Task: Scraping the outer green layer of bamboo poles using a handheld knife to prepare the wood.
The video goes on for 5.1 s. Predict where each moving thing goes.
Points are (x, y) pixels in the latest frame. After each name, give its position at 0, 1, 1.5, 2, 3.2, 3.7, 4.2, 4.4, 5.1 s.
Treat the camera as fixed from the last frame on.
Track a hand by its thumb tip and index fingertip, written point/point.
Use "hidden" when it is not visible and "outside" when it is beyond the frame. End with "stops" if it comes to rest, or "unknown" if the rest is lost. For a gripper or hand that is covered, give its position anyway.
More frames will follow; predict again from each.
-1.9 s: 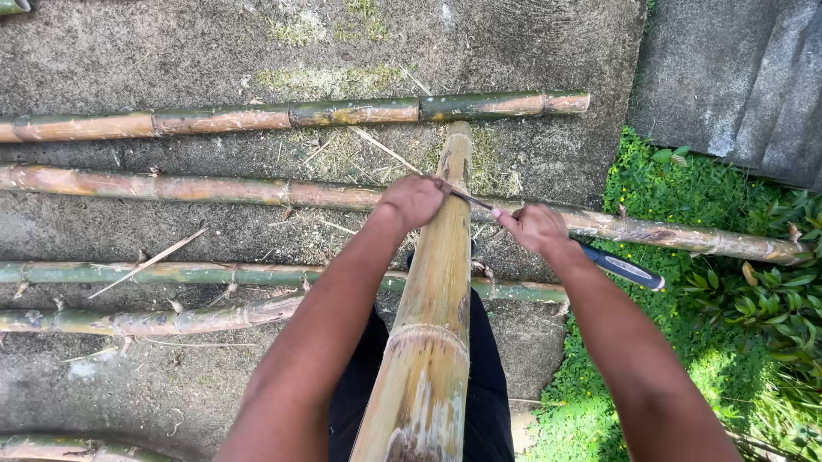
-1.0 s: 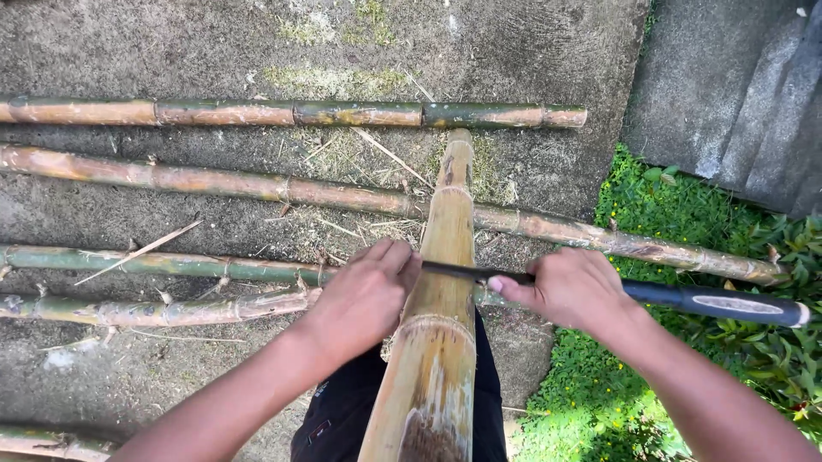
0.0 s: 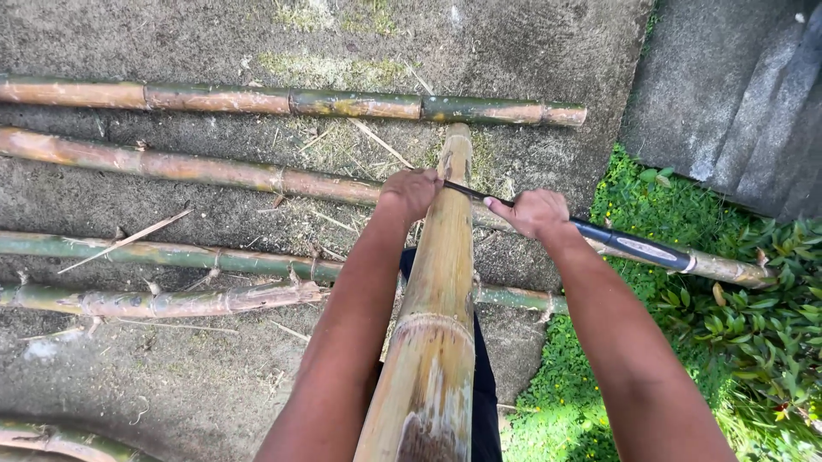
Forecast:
long knife with dark blue handle: (546, 218) (557, 236) (549, 214) (570, 251) (547, 211) (562, 237) (564, 256) (560, 235) (554, 209)
left hand: (433, 187)/(434, 186) (424, 220)/(426, 214) (430, 199)/(427, 204) (399, 243)/(420, 234) (426, 198)/(429, 195) (406, 230)/(417, 220) (412, 248)/(419, 236) (412, 224)/(426, 215) (428, 198)/(428, 200)
right hand: (484, 202)/(527, 226) (489, 228)/(545, 249) (491, 204)/(531, 225) (493, 249)/(549, 269) (489, 202)/(533, 224) (490, 234)/(540, 253) (496, 252)/(551, 271) (495, 230)/(551, 253) (491, 203)/(535, 225)

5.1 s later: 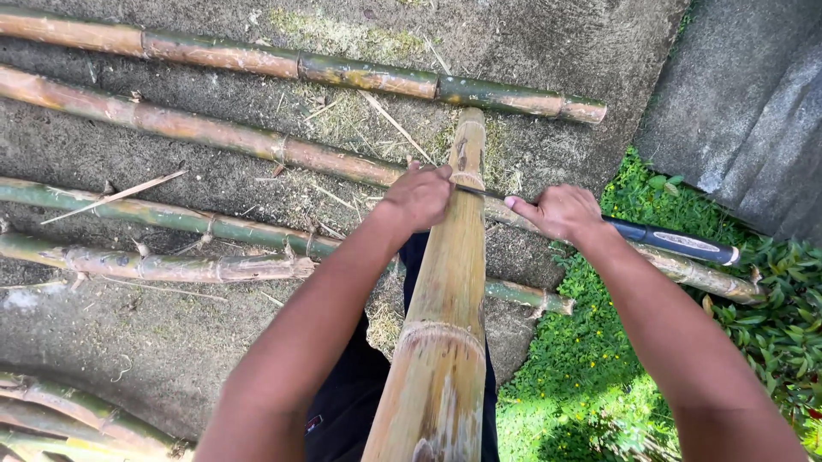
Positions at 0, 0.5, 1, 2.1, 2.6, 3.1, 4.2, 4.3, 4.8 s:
long knife with dark blue handle: (572, 216) (577, 239) (593, 253) (586, 295) (542, 365) (528, 361) (531, 282) (530, 280) (558, 376)
thick scraped bamboo pole: (448, 285) (448, 285) (448, 285) (427, 290) (422, 277) (417, 266) (433, 273) stops
left hand: (444, 192)/(443, 194) (426, 210)/(431, 205) (418, 260)/(422, 248) (344, 449)/(377, 365) unknown
right hand: (507, 204)/(548, 230) (506, 226)/(549, 252) (505, 256)/(576, 274) (544, 244)/(555, 286) (548, 360)/(527, 395) (536, 356)/(512, 383) (491, 250)/(499, 284) (493, 246)/(498, 278) (492, 344)/(511, 365)

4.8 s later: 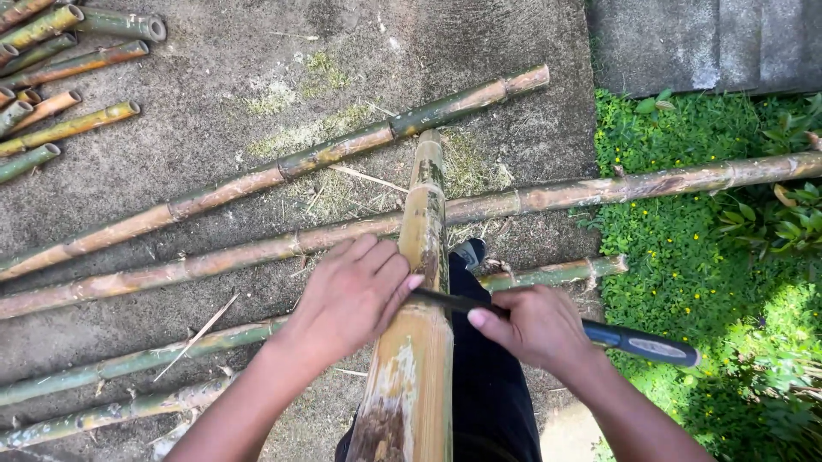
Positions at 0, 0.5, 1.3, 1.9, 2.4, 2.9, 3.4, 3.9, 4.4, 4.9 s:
long knife with dark blue handle: (527, 320) (514, 264) (503, 229) (506, 266) (510, 278) (499, 225) (505, 229) (503, 280) (494, 237) (492, 222)
left hand: (419, 280)/(394, 281) (431, 215)/(411, 214) (430, 189)/(415, 188) (427, 224)/(407, 223) (419, 240)/(396, 240) (430, 188)/(414, 190) (417, 208)/(405, 216) (394, 288)/(392, 247) (401, 224)/(399, 207) (409, 204)/(405, 194)
right hand: (470, 315)/(511, 325) (466, 251)/(481, 265) (462, 219)/(475, 230) (466, 259)/(490, 276) (461, 277)/(489, 286) (459, 216)/(477, 233) (461, 229)/(492, 247) (462, 282)/(496, 290) (456, 231)/(488, 252) (456, 215)/(482, 236)

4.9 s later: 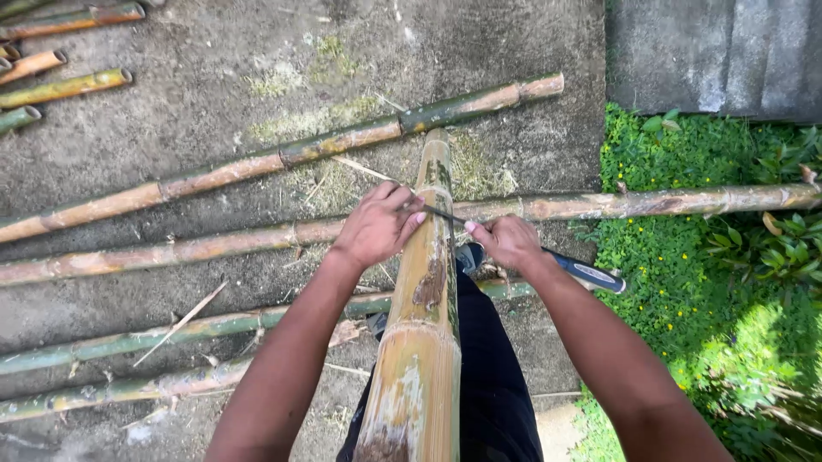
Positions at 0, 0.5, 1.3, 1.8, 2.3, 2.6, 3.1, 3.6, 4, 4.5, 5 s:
long knife with dark blue handle: (503, 239) (502, 230) (515, 324) (506, 247) (515, 237) (527, 310) (517, 242) (511, 212) (519, 279) (521, 268) (516, 249)
left hand: (424, 215)/(419, 203) (424, 212)/(419, 200) (400, 329)/(391, 285) (421, 232)/(410, 211) (425, 217)/(412, 208) (409, 314)/(399, 277) (415, 243)/(409, 224) (432, 201)/(422, 202) (418, 265)/(403, 264) (423, 263)/(415, 243) (424, 237)/(419, 222)
right hand: (465, 226)/(487, 248) (463, 220)/(493, 243) (465, 316)/(497, 319) (462, 233)/(500, 256) (465, 224)/(503, 246) (474, 300)/(507, 311) (466, 234)/(510, 253) (467, 204)/(503, 225) (476, 266)/(515, 285) (479, 259)/(506, 276) (476, 238)/(518, 260)

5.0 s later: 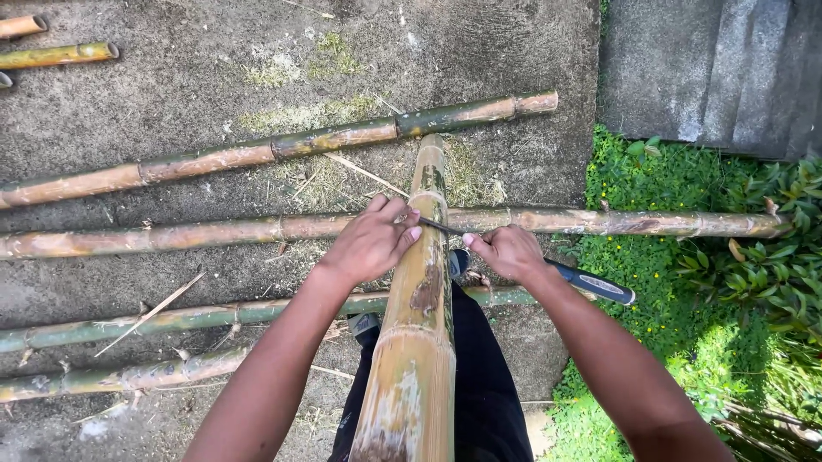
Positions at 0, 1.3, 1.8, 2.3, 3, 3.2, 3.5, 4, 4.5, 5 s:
long knife with dark blue handle: (503, 250) (508, 295) (501, 233) (523, 272) (510, 237) (510, 268) (502, 222) (532, 277) (509, 224) (501, 208)
left hand: (420, 230)/(413, 216) (421, 281)/(413, 250) (424, 208)/(414, 205) (409, 246)/(396, 249) (417, 217)/(407, 219) (413, 257)/(405, 240) (425, 201)/(418, 200) (403, 271)/(388, 275) (397, 227)/(389, 226) (413, 191)/(407, 196)
right hand: (464, 238)/(501, 263) (470, 288)/(488, 298) (460, 221)/(496, 245) (466, 264)/(488, 277) (462, 230)/(498, 255) (468, 260)/(492, 278) (462, 212)/(495, 236) (468, 278)/(503, 290) (452, 226)/(499, 234) (454, 200)/(493, 220)

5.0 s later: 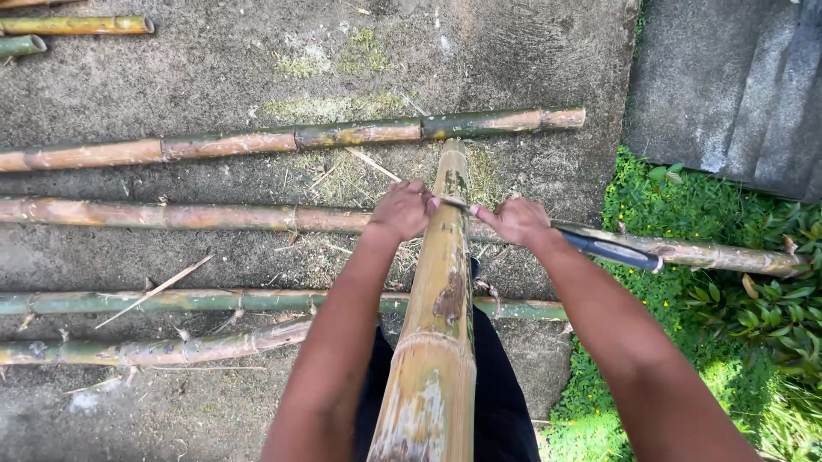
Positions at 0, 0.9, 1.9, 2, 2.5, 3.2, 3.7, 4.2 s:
long knife with dark blue handle: (520, 223) (527, 233) (530, 242) (528, 237) (528, 249) (522, 252) (456, 352) (469, 362)
thick scraped bamboo pole: (439, 298) (439, 298) (439, 298) (439, 298) (439, 298) (439, 298) (417, 339) (391, 306)
left hand: (435, 198)/(427, 202) (445, 204)/(433, 212) (435, 221)/(425, 222) (437, 215)/(428, 214) (445, 214)/(433, 225) (427, 226)/(437, 205) (308, 450)/(356, 420) (255, 409)/(275, 387)
right hand: (472, 210)/(509, 234) (481, 216)/(516, 244) (479, 230)/(520, 253) (478, 223)/(519, 251) (485, 238)/(518, 263) (477, 223)/(502, 258) (459, 358)/(468, 368) (452, 360)/(462, 366)

